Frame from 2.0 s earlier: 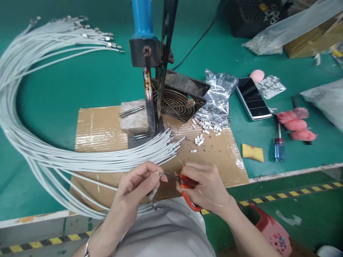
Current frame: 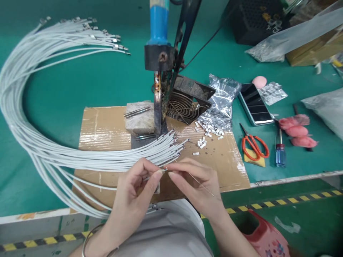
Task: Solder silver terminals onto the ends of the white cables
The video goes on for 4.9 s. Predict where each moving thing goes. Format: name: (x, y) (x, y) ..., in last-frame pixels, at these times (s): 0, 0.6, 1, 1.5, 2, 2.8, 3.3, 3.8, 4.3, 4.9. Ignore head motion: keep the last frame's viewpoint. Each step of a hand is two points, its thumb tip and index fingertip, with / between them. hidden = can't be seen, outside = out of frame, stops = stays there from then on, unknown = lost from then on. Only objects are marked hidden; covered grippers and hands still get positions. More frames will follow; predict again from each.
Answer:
small silver terminal: (196, 153) (196, 153) (196, 153) (196, 153) (196, 153) (196, 153) (202, 152) (195, 156) (170, 172) (172, 173)
thin solder wire: (199, 183) (200, 183) (200, 182) (202, 185) (194, 192) (227, 170) (231, 183) (233, 177) (204, 182) (205, 181)
left hand: (163, 170)/(160, 184) (170, 172)/(162, 186) (169, 177)/(162, 192) (164, 174)/(164, 187) (168, 171)/(162, 176) (162, 171)/(160, 175) (164, 168)/(162, 174) (165, 168)/(163, 175) (165, 170)/(164, 179) (162, 173)/(165, 180)
right hand: (167, 174)/(162, 170) (164, 175)/(164, 174) (163, 178)/(166, 182) (169, 176)/(165, 184) (172, 176)/(165, 180) (199, 149)/(200, 155) (206, 154)/(202, 157) (193, 157)/(193, 158) (165, 175)/(166, 171) (169, 172)/(167, 171)

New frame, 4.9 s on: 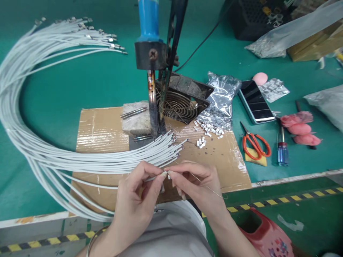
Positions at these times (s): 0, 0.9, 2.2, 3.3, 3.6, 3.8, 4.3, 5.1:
small silver terminal: (169, 176) (172, 178) (169, 177) (169, 175) (168, 174) (169, 174) (169, 177) (169, 168)
thin solder wire: (204, 183) (204, 183) (200, 188) (202, 183) (201, 182) (201, 182) (201, 190) (204, 178)
left hand: (160, 175)/(163, 183) (161, 178)/(167, 187) (163, 173)/(164, 181) (161, 171)/(160, 176) (160, 171)/(160, 177) (160, 171)/(160, 177) (166, 173)/(162, 179) (158, 172)/(158, 176)
right hand: (167, 174)/(164, 173) (164, 178)/(168, 185) (169, 172)/(164, 182) (168, 169)/(160, 173) (167, 168)/(161, 172) (168, 168)/(163, 172) (163, 177)/(162, 184) (169, 165)/(170, 166)

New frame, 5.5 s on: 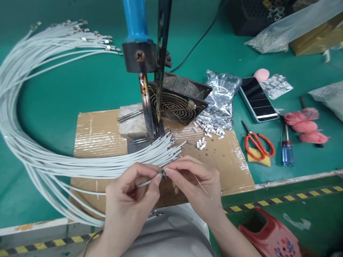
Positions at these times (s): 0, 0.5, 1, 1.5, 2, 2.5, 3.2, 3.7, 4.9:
white cable: (146, 183) (145, 177) (142, 169) (139, 165) (138, 162) (136, 159) (134, 155) stops
small silver terminal: (163, 175) (164, 167) (161, 159) (158, 155) (156, 151) (155, 148) (154, 144) stops
thin solder wire: (203, 186) (200, 185) (197, 185) (194, 184) (192, 183) (191, 176) (190, 170) stops
left hand: (155, 177)/(159, 183) (155, 171)/(157, 176) (152, 163)/(153, 167) (151, 159)/(150, 163) (149, 156)/(148, 160) (148, 153)/(147, 158) (147, 148)/(145, 152) stops
right hand: (164, 172)/(162, 173) (183, 167)/(173, 146) (186, 168)/(183, 146) (171, 165)/(175, 174) (166, 164)/(170, 172) (164, 161)/(170, 168) (163, 155)/(170, 163) (162, 155)/(168, 164) (161, 154)/(166, 162)

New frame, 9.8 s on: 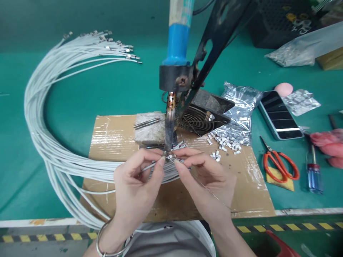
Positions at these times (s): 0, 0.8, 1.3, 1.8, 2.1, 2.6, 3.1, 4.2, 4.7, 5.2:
white cable: (149, 166) (149, 167) (150, 166) (148, 166) (148, 166) (148, 166) (148, 169) (156, 180) (156, 183) (172, 205)
small silver terminal: (170, 157) (170, 157) (171, 158) (169, 157) (169, 157) (169, 158) (168, 159) (173, 168) (173, 171) (191, 208)
thin solder wire: (206, 188) (206, 189) (208, 188) (207, 190) (207, 191) (208, 192) (213, 196) (204, 192) (207, 192) (237, 173)
left hand: (162, 161)/(165, 168) (162, 160)/(165, 168) (162, 161)/(165, 168) (160, 162)/(164, 168) (159, 162)/(163, 168) (161, 162)/(164, 168) (159, 163)/(162, 169) (161, 176)/(167, 176) (160, 178)/(166, 179) (168, 204)/(178, 205)
right hand: (176, 164)/(179, 173) (175, 162)/(179, 173) (175, 162)/(178, 172) (174, 161)/(177, 171) (174, 162)/(176, 172) (174, 162)/(178, 171) (189, 160)/(178, 156) (178, 164)/(176, 175) (176, 167)/(173, 175) (247, 158)/(209, 165)

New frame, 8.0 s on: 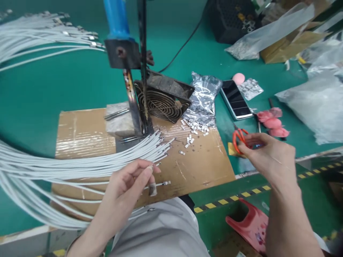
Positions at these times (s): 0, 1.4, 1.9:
orange-handled scissors: (240, 141) (176, 188) (212, 168)
white cable: (143, 172) (141, 181) (138, 188)
thin solder wire: (274, 159) (197, 196) hidden
left hand: (159, 166)/(157, 174) (158, 173)/(155, 183) (155, 176)/(156, 188)
right hand: (236, 141)/(242, 143) (174, 181)/(187, 190) (196, 157)/(202, 181)

